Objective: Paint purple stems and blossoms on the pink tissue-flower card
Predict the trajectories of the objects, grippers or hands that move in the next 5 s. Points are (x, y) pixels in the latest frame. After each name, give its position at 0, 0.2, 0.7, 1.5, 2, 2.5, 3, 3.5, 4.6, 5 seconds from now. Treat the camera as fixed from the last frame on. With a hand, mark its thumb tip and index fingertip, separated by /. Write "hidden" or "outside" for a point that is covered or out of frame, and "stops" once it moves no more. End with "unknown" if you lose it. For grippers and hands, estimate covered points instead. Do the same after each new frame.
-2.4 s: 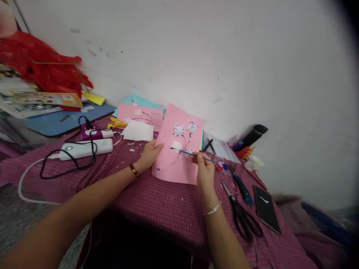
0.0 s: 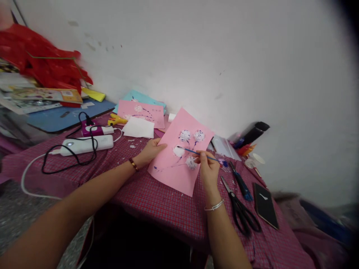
pink card with four white tissue flowers: (181, 152) (183, 151) (176, 148) (176, 153) (184, 148) (184, 148) (184, 151) (184, 150) (184, 159) (184, 160)
thin blue paintbrush: (198, 153) (212, 155) (248, 167) (229, 162) (212, 157) (206, 155) (207, 152) (206, 154) (208, 157) (207, 158)
right hand: (204, 153)/(198, 153) (220, 152)/(214, 154) (254, 166)/(247, 167) unknown

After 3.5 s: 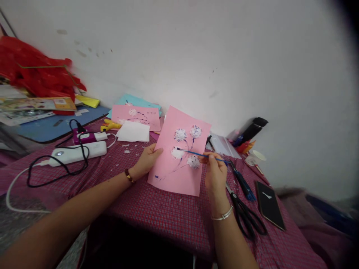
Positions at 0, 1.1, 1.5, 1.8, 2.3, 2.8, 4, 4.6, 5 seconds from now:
pink card with four white tissue flowers: (180, 152) (180, 162) (181, 162) (180, 158) (178, 154) (178, 153) stops
thin blue paintbrush: (202, 155) (204, 158) (204, 160) (210, 157) (203, 160) (205, 160) (194, 163) (196, 161) (193, 161)
right hand: (210, 155)/(204, 155) (209, 156)/(206, 157) (210, 157)/(207, 159) (215, 156)/(212, 157) (203, 160)/(199, 159) (206, 160)/(202, 158) (195, 167)/(189, 163) (198, 165)/(194, 163) (196, 164)/(191, 163)

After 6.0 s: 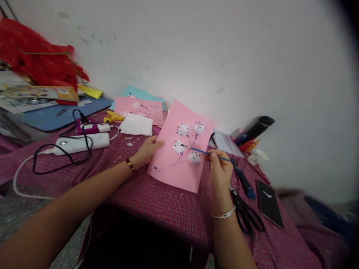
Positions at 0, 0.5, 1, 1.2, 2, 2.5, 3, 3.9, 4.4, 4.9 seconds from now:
thin blue paintbrush: (206, 153) (200, 155) (201, 155) (199, 156) (198, 157) (199, 158) (197, 156) (206, 153) (210, 153) (209, 151)
right hand: (211, 153)/(207, 153) (205, 155)/(201, 155) (206, 154)/(202, 155) (205, 155)/(200, 155) (200, 157)/(196, 157) (201, 158)/(196, 157) (200, 157)/(195, 156) (213, 154)/(209, 154) (216, 153)/(211, 153) (213, 153)/(209, 151)

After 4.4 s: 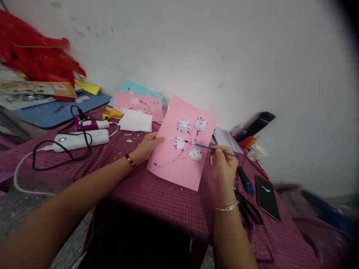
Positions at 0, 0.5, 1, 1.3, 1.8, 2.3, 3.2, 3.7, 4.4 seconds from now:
thin blue paintbrush: (210, 149) (208, 147) (204, 148) (208, 148) (208, 149) (203, 149) (254, 155) (247, 157) (240, 158)
right hand: (215, 149)/(211, 149) (213, 148)/(209, 147) (208, 148)/(202, 147) (215, 148)/(208, 148) (214, 149)/(207, 149) (211, 149)/(204, 148) (260, 154)/(250, 154) unknown

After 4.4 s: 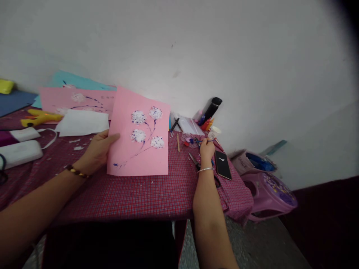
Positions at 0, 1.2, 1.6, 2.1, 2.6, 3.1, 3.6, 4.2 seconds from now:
thin blue paintbrush: (201, 140) (166, 140) (167, 139) (168, 140) (168, 138) (163, 138) (170, 137) (164, 141)
left hand: (122, 136)/(124, 130) (123, 138)/(124, 136) (123, 138)/(124, 135) (123, 138)/(124, 135) (124, 139)/(126, 136) (125, 139)/(127, 138) (123, 138)/(125, 136) (121, 137)/(124, 134)
right hand: (205, 140)/(202, 141) (172, 139)/(167, 140) (173, 138)/(167, 139) (173, 138)/(168, 139) (175, 137)/(169, 138) (168, 137)/(162, 137) (176, 136)/(169, 136) (169, 138)/(164, 140)

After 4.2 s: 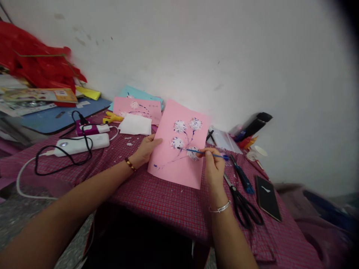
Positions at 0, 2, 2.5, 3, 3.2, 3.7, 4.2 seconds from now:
pink card with four white tissue flowers: (179, 144) (168, 117) (174, 127) (179, 134) (177, 136) (176, 140) (176, 141)
thin blue paintbrush: (201, 152) hidden (260, 175) (241, 168) (234, 166) (227, 166) (227, 166)
left hand: (163, 141)/(164, 139) (151, 108)/(148, 110) unknown

